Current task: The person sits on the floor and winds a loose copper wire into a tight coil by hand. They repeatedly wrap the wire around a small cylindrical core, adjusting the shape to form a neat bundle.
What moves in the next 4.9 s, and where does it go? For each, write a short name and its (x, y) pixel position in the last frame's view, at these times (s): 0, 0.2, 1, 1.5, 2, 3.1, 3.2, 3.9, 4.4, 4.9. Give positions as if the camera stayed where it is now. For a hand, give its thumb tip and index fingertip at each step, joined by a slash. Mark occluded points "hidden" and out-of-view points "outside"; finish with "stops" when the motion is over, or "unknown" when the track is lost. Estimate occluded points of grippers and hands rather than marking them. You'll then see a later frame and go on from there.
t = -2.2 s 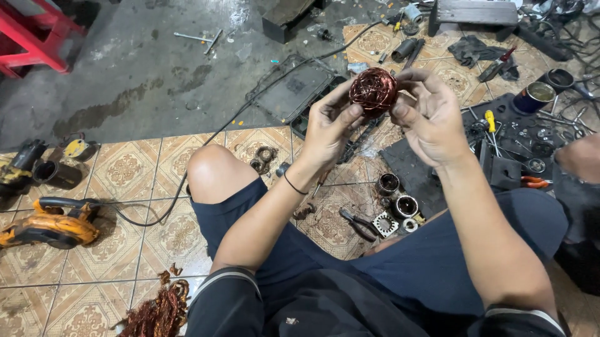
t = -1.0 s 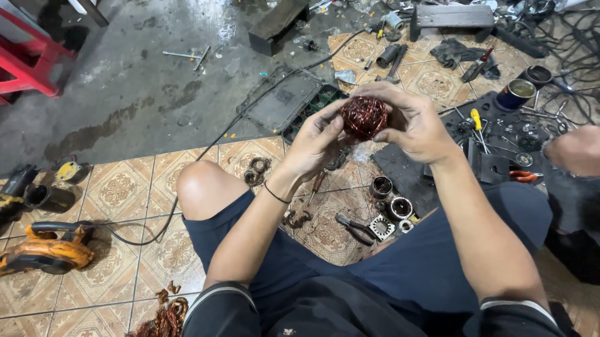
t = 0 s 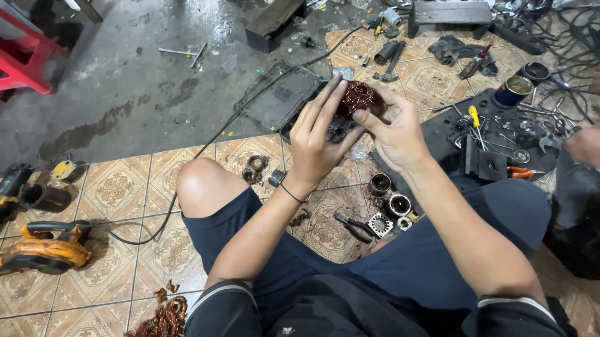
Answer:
ball of wound copper wire: (358, 100) (353, 100) (348, 109) (355, 131) (355, 128) (350, 100) (351, 100) (336, 96) (341, 102) (346, 107)
left hand: (371, 122)/(347, 80) (365, 118)/(344, 80) (344, 119)/(345, 84) (340, 133)/(362, 105) (335, 127)/(361, 112) (347, 123)/(344, 89) (360, 125)/(350, 89) (348, 109)/(326, 73) (341, 108)/(339, 78) (335, 111)/(342, 86)
right hand: (357, 110)/(358, 85) (357, 111)/(356, 88) (362, 126)/(369, 115) (363, 152)/(355, 95) (362, 153)/(352, 104) (349, 113)/(349, 94) (353, 109)/(352, 94) (350, 111)/(351, 104) (353, 119)/(360, 86) (351, 127)/(352, 81)

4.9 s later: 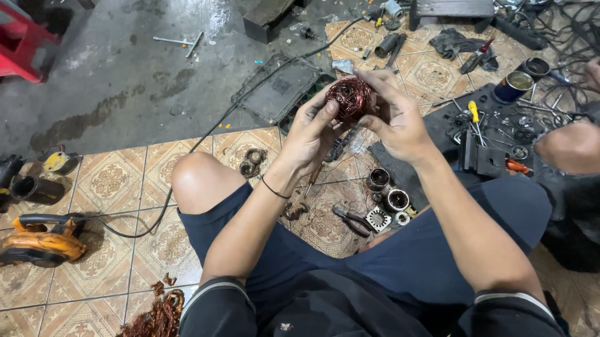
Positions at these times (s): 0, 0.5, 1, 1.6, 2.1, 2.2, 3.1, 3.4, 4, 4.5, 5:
ball of wound copper wire: (350, 99) (356, 107) (357, 94) (348, 92) (329, 78) (337, 84) (356, 112) (360, 103) (359, 94) (344, 88) (355, 97)
left hand: (338, 104)/(346, 78) (334, 103)/(346, 78) (345, 109)/(336, 74) (358, 116)/(337, 75) (335, 95)/(314, 60) (337, 99)/(322, 66) (336, 113)/(359, 104) (336, 106)/(358, 95) (369, 120)/(358, 75) (355, 109)/(334, 67) (339, 108)/(342, 84)
right hand: (355, 120)/(356, 73) (358, 130)/(355, 84) (360, 112)/(356, 84) (363, 108)/(363, 92) (364, 103)/(365, 103) (363, 104)/(366, 102) (361, 128)/(355, 83) (368, 116)/(363, 80) (370, 97)/(362, 79) (366, 102)/(365, 85) (361, 107)/(359, 73)

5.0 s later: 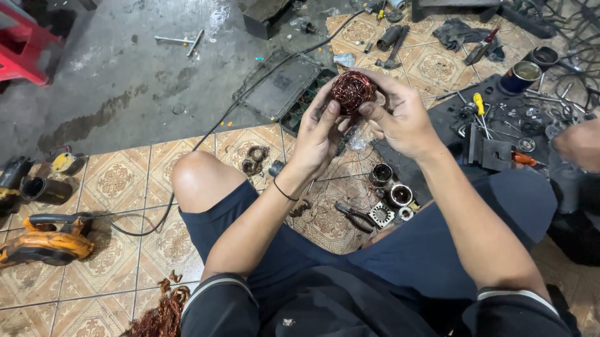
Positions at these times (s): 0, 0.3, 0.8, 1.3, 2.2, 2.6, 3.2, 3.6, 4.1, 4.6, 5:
ball of wound copper wire: (352, 92) (350, 96) (352, 128) stops
left hand: (337, 104)/(340, 79) (340, 103)/(343, 76) (362, 142)/(361, 118) (350, 138)/(341, 110) (353, 139)/(344, 109) (364, 145)/(348, 112) (358, 149)/(345, 111) (357, 145)/(344, 112) (359, 146)/(351, 113) (369, 142)/(354, 100) (364, 138)/(354, 108)
right hand: (358, 102)/(356, 68) (361, 105)/(357, 77) (366, 132)/(362, 119) (360, 137)/(370, 119) (369, 135)/(371, 118) (367, 132)/(374, 118) (370, 141)/(367, 112) (372, 138)/(369, 111) (371, 136)/(368, 113) (371, 128)/(370, 112) (369, 131)/(369, 118)

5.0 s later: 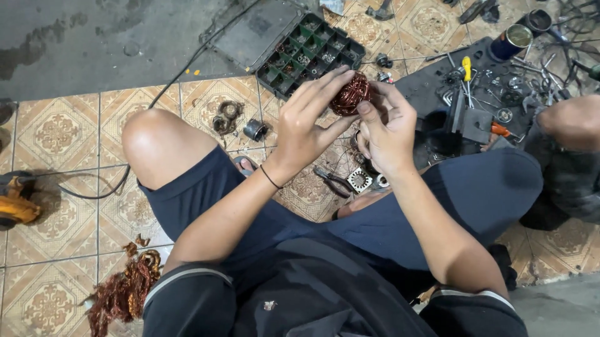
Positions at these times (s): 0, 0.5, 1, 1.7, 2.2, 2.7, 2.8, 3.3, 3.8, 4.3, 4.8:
ball of wound copper wire: (350, 95) (347, 91) (352, 95) (361, 115) (357, 113) (354, 95) (355, 91) (349, 97) (353, 107) (352, 104) (352, 101)
left hand: (360, 111)/(354, 73) (356, 116)/(339, 68) (346, 110)/(346, 79) (342, 109)/(362, 99) (341, 108)/(364, 85) (337, 90)/(340, 70) (351, 103)/(343, 69) (359, 123)/(342, 73) (354, 129)/(350, 81) (355, 124)/(355, 78) (346, 119)/(348, 75)
right hand: (365, 102)/(366, 84) (369, 106)/(374, 89) (368, 107)/(376, 88) (378, 119)/(376, 91) (381, 120)/(368, 88) (372, 102)/(370, 79) (370, 99)/(371, 76) (360, 110)/(366, 82) (373, 126)/(366, 89) (379, 112)/(377, 90) (374, 111)/(361, 88)

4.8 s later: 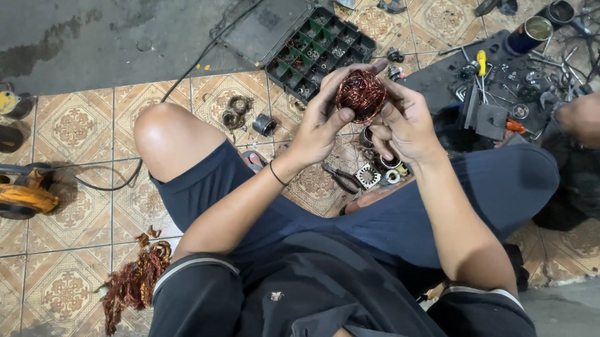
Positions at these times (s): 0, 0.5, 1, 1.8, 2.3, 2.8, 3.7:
ball of wound copper wire: (361, 95) (366, 89) (355, 86) (353, 81) (343, 69) (349, 73) (360, 81)
left hand: (354, 112)/(357, 67) (365, 119)/(356, 64) (368, 116)/(347, 65) (351, 97)/(347, 64) (346, 87)/(333, 53) (350, 91)/(341, 58) (343, 88)/(360, 74)
right hand: (383, 105)/(371, 81) (389, 106)/(377, 80) (379, 105)/(372, 78) (380, 99)/(381, 100) (376, 98)/(375, 91) (388, 88)/(386, 79) (372, 99)/(377, 68)

